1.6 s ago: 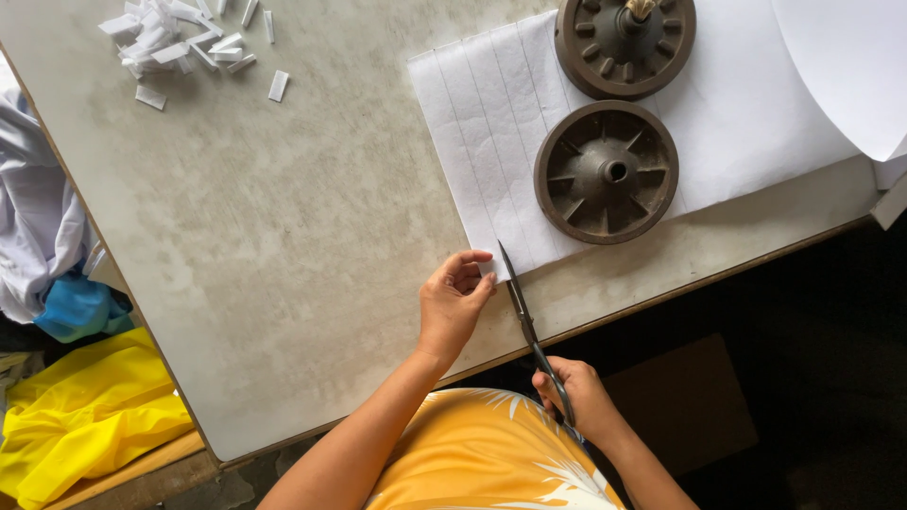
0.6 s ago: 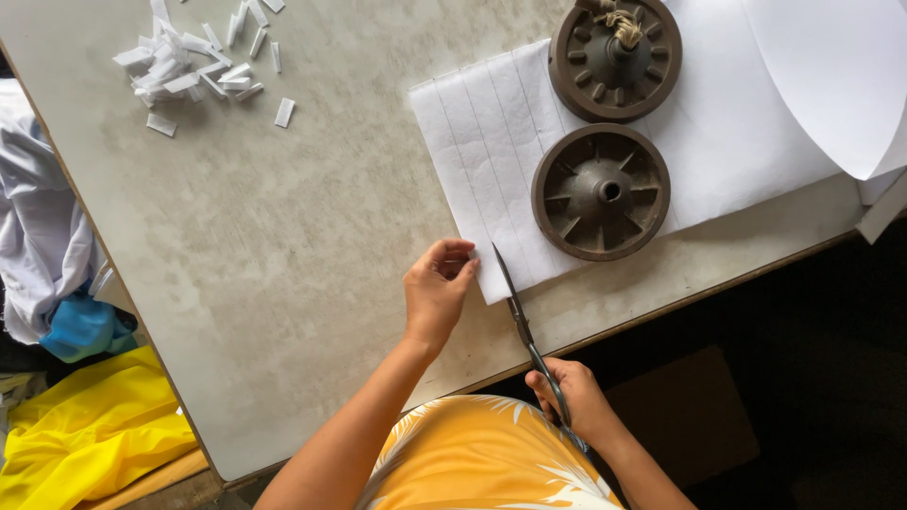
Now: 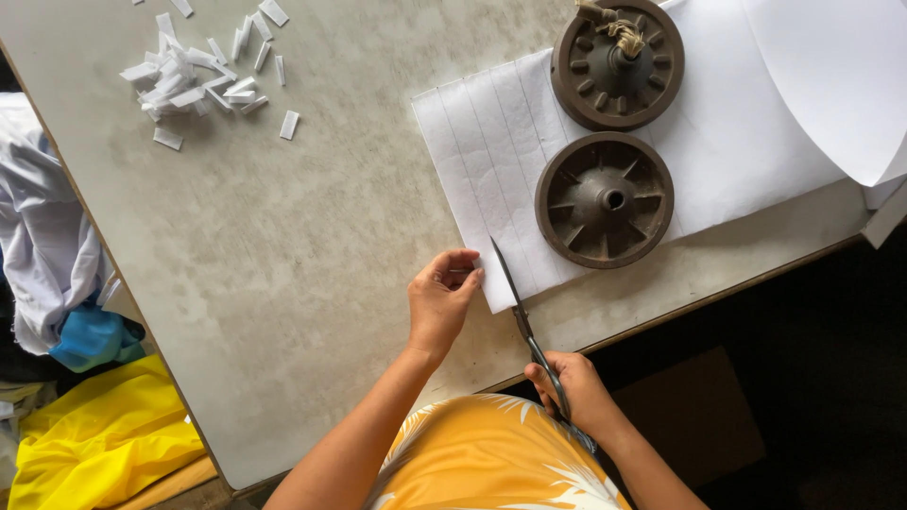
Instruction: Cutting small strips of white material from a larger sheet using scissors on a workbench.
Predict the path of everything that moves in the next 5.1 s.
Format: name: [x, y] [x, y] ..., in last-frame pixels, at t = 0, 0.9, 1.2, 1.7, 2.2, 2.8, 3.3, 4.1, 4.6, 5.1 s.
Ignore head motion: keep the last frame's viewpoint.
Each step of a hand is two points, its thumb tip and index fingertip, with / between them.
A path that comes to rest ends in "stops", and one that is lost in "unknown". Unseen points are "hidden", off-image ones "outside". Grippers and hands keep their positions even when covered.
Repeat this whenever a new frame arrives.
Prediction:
large black scissors: [523, 324] [522, 315] [521, 311] [515, 289] [512, 277] [503, 253] [501, 248] [490, 218] [489, 209] [483, 190]
left hand: [480, 272]/[478, 260] [466, 239]/[467, 220] [467, 239]/[467, 220] [469, 241]/[468, 222] [453, 195]/[450, 176] [454, 197]/[452, 175] [440, 152]/[438, 132] [440, 153]/[438, 129] [432, 126]/[432, 107] [434, 133]/[430, 109]
right hand: [522, 364]/[545, 389] [518, 351]/[545, 377] [514, 340]/[541, 365] [504, 318]/[534, 344] [502, 310]/[529, 338] [493, 285]/[528, 315] [492, 280]/[529, 306] [481, 252]/[523, 272] [480, 244]/[522, 262] [472, 217]/[501, 250]

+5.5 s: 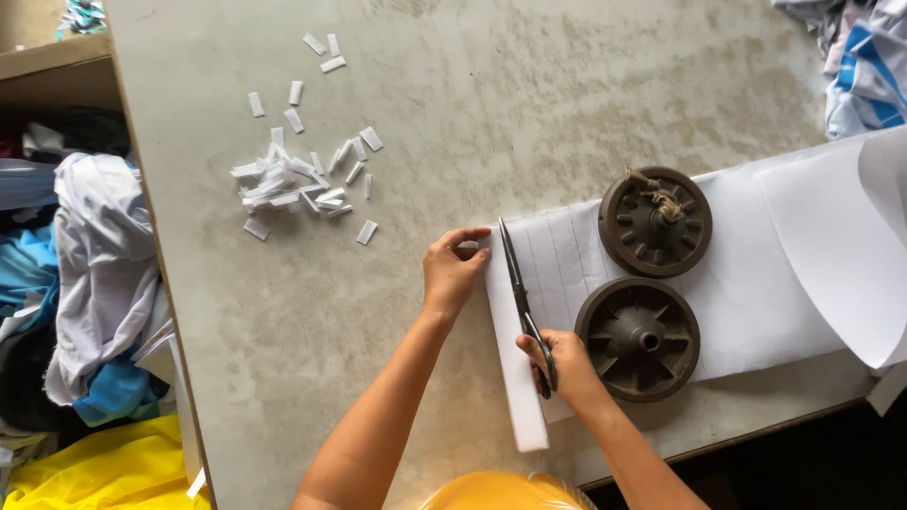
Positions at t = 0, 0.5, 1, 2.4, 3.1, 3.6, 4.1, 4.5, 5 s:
large black scissors: [522, 303] [483, 295] [392, 351] [382, 269] [308, 223] [378, 160] [442, 392] [400, 375] [382, 354]
long white strip: [512, 337] [398, 506] outside [242, 306] [292, 307] [303, 385] [186, 287] [231, 265] [243, 212]
left hand: [485, 255]/[487, 234] [439, 415]/[441, 371] [347, 423]/[363, 426] [289, 240]/[297, 252] [295, 325]/[281, 256] [244, 485]/[276, 478] [182, 431]/[230, 391] [227, 403]/[268, 373] [241, 355]/[271, 320]
right hand: [513, 336]/[534, 366] [465, 383]/[476, 367] [388, 434]/[406, 420] [394, 316]/[428, 320] [318, 301]/[335, 285] [395, 264]/[400, 253] [472, 469]/[501, 429] [439, 434]/[461, 417] [406, 410]/[449, 385]

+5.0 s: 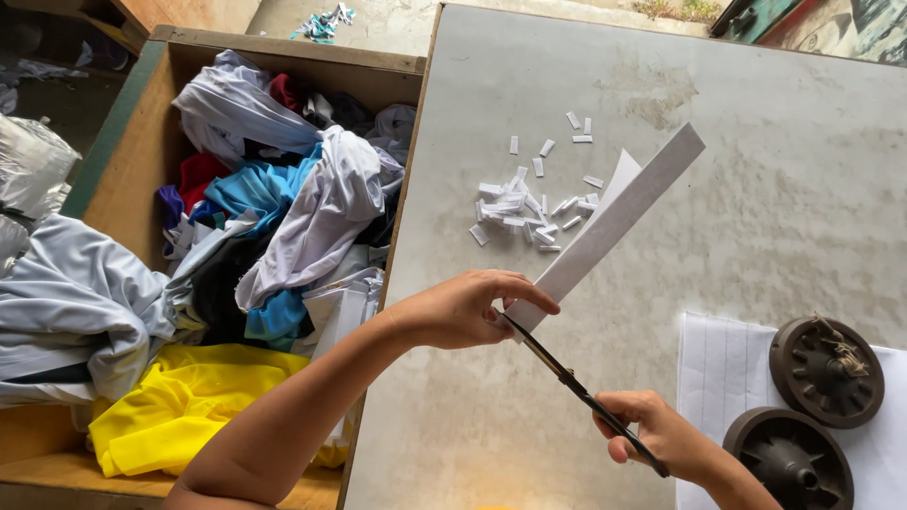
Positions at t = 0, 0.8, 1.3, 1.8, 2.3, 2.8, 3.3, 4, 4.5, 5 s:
large black scissors: [572, 384] [606, 418] [570, 452] outside outside [777, 438] [820, 370] [867, 324] outside outside
ribbed round metal weight: [788, 465] [788, 465] [788, 465] [788, 465] [788, 465] [801, 480] [851, 491] stops
round metal weight with twine: [826, 371] [826, 371] [826, 371] [826, 371] [826, 371] [826, 371] [832, 369] [863, 364] [877, 378] [877, 378]
long white strip: [607, 228] [560, 154] [339, 362] [382, 380] [382, 380] [382, 380] [382, 380] [382, 380] [382, 380] hidden
left hand: [514, 333]/[559, 316] [523, 243]/[541, 219] [326, 402]/[337, 386] [374, 356]/[378, 346] [682, 479]/[697, 414] [662, 484]/[675, 411] [659, 484]/[667, 407] [669, 485]/[674, 410] [638, 460]/[674, 426] [707, 504]/[687, 432]
right hand: [601, 443]/[623, 439] [616, 468]/[653, 480] [581, 502]/[621, 507] outside outside [790, 477]/[810, 473] [818, 411]/[848, 395] [862, 364]/[898, 364] outside outside

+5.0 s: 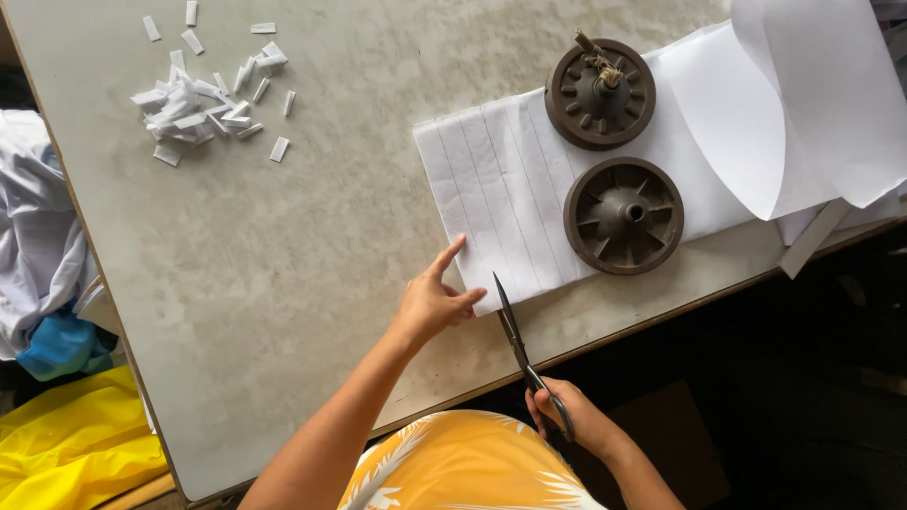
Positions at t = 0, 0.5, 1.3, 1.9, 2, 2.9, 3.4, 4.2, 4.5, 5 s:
large black scissors: [520, 351] [514, 355] [514, 355] [513, 354] [513, 352] [512, 348] [508, 334] [505, 320] [505, 315] [500, 299]
left hand: [484, 294]/[463, 239] [479, 302]/[460, 242] [480, 302]/[471, 261] [480, 301]/[472, 263] [480, 301]/[473, 264] [468, 280]/[467, 264] [469, 280]/[467, 264] [457, 239]/[455, 229] stops
right hand: [539, 390]/[533, 412] [530, 393]/[524, 412] [520, 391]/[524, 412] [518, 396]/[525, 414] [518, 395]/[527, 414] [513, 387]/[525, 408] [508, 367]/[523, 392] [504, 353]/[523, 377] [501, 342]/[519, 368] [492, 322]/[510, 348]

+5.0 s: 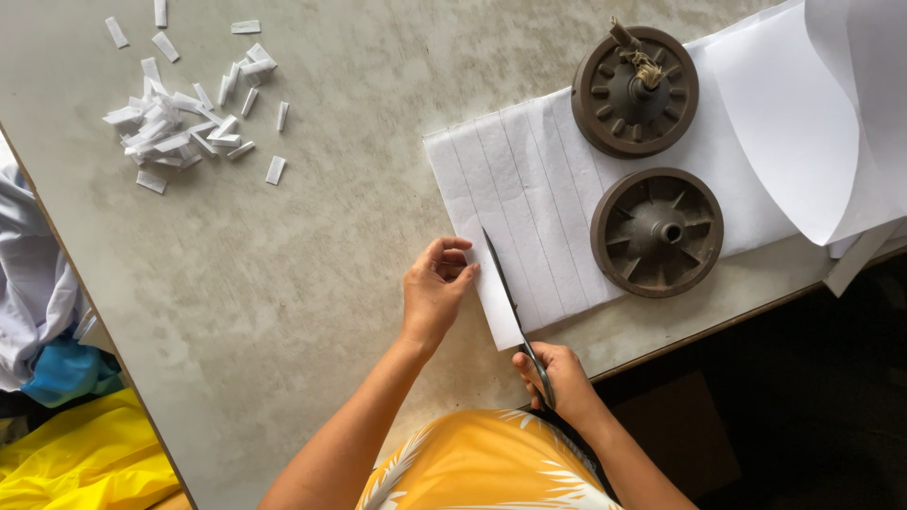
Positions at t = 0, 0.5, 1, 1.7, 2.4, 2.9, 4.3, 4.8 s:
large black scissors: [519, 326] [517, 317] [513, 303] [510, 296] [509, 287] [504, 273] [496, 243] [490, 220]
left hand: [475, 268]/[471, 252] [461, 230]/[460, 211] [462, 229]/[460, 210] [462, 229]/[460, 209] [462, 229]/[460, 210] [465, 215]/[457, 194] [444, 170]/[439, 144] [445, 171]/[440, 143]
right hand: [512, 354]/[530, 377] [511, 350]/[535, 376] [506, 338]/[526, 366] [505, 330]/[528, 362] [501, 325]/[527, 356] [497, 307]/[522, 337] [486, 274]/[510, 307] [481, 249]/[504, 282]

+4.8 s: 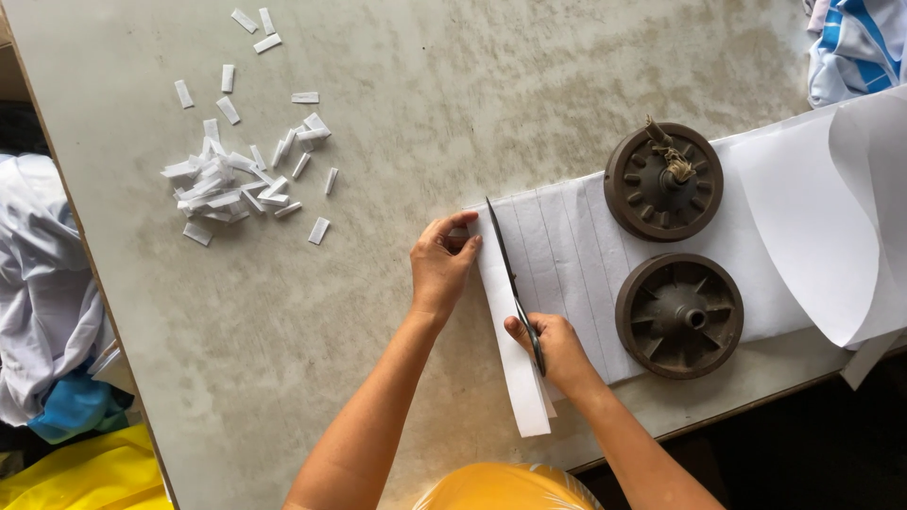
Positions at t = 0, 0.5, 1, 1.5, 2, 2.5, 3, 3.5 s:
large black scissors: [514, 288] [513, 293] [458, 360] [376, 322] [382, 260] [364, 252] [292, 190] [448, 163]
long white strip: [505, 320] [495, 333] [258, 446] [186, 449] [211, 354] [237, 362] [305, 422] [269, 378]
left hand: [477, 241]/[474, 215] [470, 246]/[465, 219] [275, 362]/[308, 346] [205, 349]/[239, 332] [226, 272]/[260, 255] [257, 275]/[275, 264] [303, 425]/[298, 415] [265, 492]/[269, 484]
right hand: [505, 316]/[525, 350] [505, 330]/[524, 357] [503, 436]/[527, 400] [414, 386]/[455, 363] [412, 304]/[444, 305] [389, 300]/[419, 299] [335, 300]/[347, 274] [468, 276]/[475, 270]

